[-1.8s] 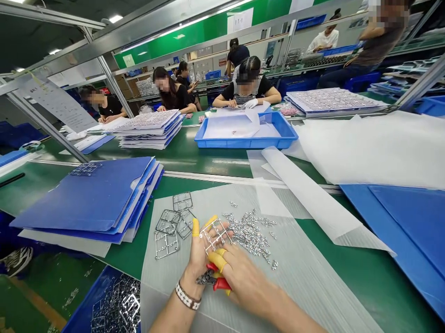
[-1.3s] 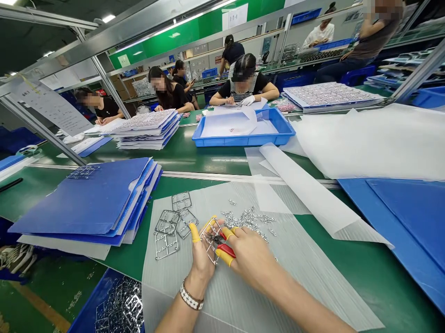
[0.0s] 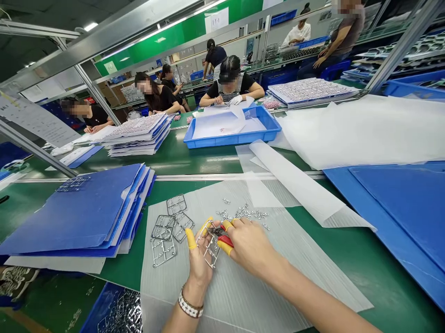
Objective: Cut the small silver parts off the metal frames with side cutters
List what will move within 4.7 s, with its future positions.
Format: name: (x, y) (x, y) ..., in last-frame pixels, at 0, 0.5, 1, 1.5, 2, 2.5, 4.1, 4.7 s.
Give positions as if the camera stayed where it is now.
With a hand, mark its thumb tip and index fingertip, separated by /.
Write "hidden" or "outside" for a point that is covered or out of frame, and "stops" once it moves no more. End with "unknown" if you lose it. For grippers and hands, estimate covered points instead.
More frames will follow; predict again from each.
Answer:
red-handled side cutters: (222, 236) (223, 236) (227, 243) (226, 243) (219, 251) (217, 251) (272, 242) (260, 251)
silver metal frame: (209, 244) (209, 244) (207, 242) (207, 242) (204, 240) (204, 239) (123, 324) hidden
left hand: (189, 228)/(212, 220) (189, 227)/(212, 220) (184, 225)/(208, 218) (185, 226)/(209, 218) (181, 226)/(204, 216) (181, 226)/(204, 217) (89, 303)/(91, 300) (172, 223)/(161, 207)
right hand: (221, 238)/(228, 231) (223, 239)/(228, 232) (227, 247)/(232, 238) (229, 245)/(233, 241) (219, 256)/(225, 246) (223, 254)/(225, 251) (261, 245)/(263, 229) (255, 254)/(251, 238)

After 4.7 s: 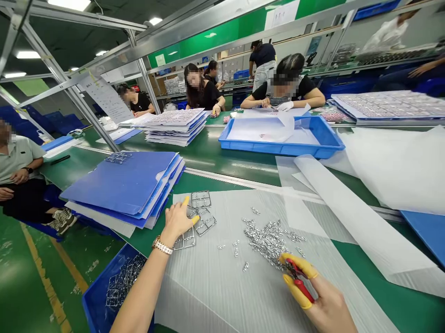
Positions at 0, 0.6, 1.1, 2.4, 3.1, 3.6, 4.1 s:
red-handled side cutters: (296, 277) (271, 269) (249, 260) (257, 245) (254, 242) stops
silver metal frame: (188, 214) (231, 243) (236, 254) (236, 246) stops
left hand: (198, 215)/(189, 196) (214, 219)/(234, 216) (225, 232)/(241, 226) (221, 223)/(244, 222) (224, 226)/(244, 222) stops
right hand: (289, 277)/(286, 258) (274, 272)/(267, 255) (248, 263)/(248, 245) (258, 247)/(263, 243) (254, 244)/(260, 242) stops

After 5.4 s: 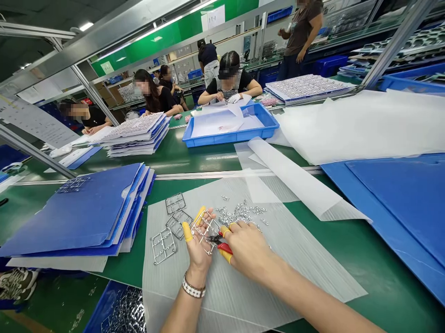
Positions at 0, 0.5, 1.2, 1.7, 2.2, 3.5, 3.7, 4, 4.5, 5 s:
red-handled side cutters: (220, 242) (219, 242) (227, 231) (225, 232) (231, 220) (217, 236) (217, 236) (216, 237) (215, 237) (223, 229)
right hand: (224, 246)/(226, 237) (222, 246)/(225, 238) (229, 236)/(232, 228) (229, 236)/(231, 229) (225, 224)/(228, 227) (216, 240)/(215, 226) (215, 239)/(216, 225) (214, 240)/(215, 226) (215, 241)/(217, 228) (222, 231)/(227, 225)

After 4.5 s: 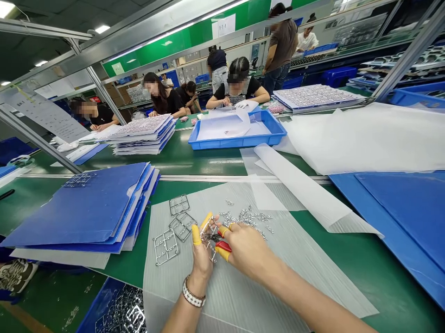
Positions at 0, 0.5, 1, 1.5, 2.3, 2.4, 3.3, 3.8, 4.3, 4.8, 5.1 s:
red-handled side cutters: (220, 241) (228, 233) (226, 233) (230, 240) (223, 247) (222, 247) (232, 245) (239, 251) (234, 246) (251, 254) (250, 253)
silver metal frame: (210, 238) (212, 241) (212, 242) (209, 240) (207, 235) (208, 235) (194, 241) (158, 278) (122, 315) hidden hidden
left hand: (194, 224)/(213, 217) (195, 224)/(215, 217) (195, 224)/(215, 218) (190, 221)/(212, 216) (187, 220)/(209, 212) (188, 220)/(210, 214) (172, 231)/(195, 219) unknown
right hand: (220, 246)/(222, 233) (227, 236)/(232, 231) (227, 235)/(232, 231) (230, 246)/(235, 237) (225, 252)/(230, 243) (223, 253)/(229, 243) (234, 247)/(236, 240) (240, 254)/(235, 247) (230, 250)/(231, 245) (249, 255)/(245, 250) (249, 255)/(245, 246)

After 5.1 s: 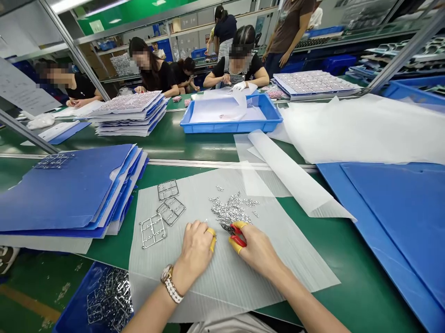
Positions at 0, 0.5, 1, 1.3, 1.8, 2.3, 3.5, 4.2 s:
red-handled side cutters: (236, 235) (239, 235) (238, 234) (243, 236) (242, 236) (239, 239) (212, 227) (211, 228)
silver metal frame: (171, 210) (171, 210) (171, 210) (171, 210) (174, 207) (175, 211) (203, 223) (203, 223)
left hand: (210, 235)/(213, 238) (207, 225)/(208, 224) (207, 224)/(208, 222) (184, 215)/(179, 201) (178, 215)/(172, 192) (162, 207)/(180, 193) (185, 205)/(211, 203) (185, 205)/(210, 202)
right hand: (234, 237)/(231, 229) (238, 236)/(235, 228) (237, 237)/(234, 228) (242, 239)/(236, 229) (240, 237)/(235, 227) (239, 241)/(231, 227) (211, 229)/(216, 224) (214, 229)/(217, 222)

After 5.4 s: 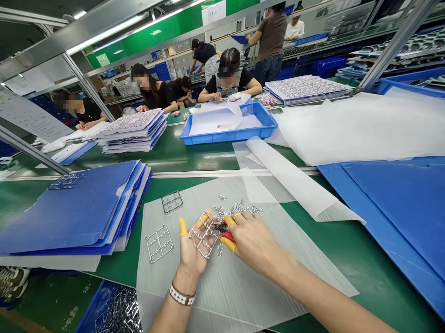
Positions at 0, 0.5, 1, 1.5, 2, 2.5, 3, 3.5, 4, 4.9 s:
red-handled side cutters: (225, 231) (223, 235) (222, 235) (223, 235) (214, 243) (217, 241) (231, 219) (210, 250) (212, 239) (220, 230)
silver metal frame: (205, 235) (205, 235) (204, 235) (203, 235) (200, 232) (197, 231) (212, 224) (200, 233) (201, 238) (203, 240)
left hand: (184, 217)/(207, 211) (185, 217)/(208, 211) (184, 218)/(206, 211) (182, 217)/(204, 210) (179, 216)/(201, 210) (178, 220)/(195, 210) (201, 235)/(194, 213) (179, 217)/(201, 211) (184, 222)/(204, 214) (182, 222)/(208, 215)
right hand: (223, 235)/(229, 228) (224, 239)/(230, 233) (223, 239)/(230, 233) (226, 240)/(231, 236) (215, 248)/(220, 238) (219, 242)/(219, 237) (218, 226)/(219, 219) (211, 251)/(202, 237) (211, 242)/(211, 232) (220, 232)/(224, 228)

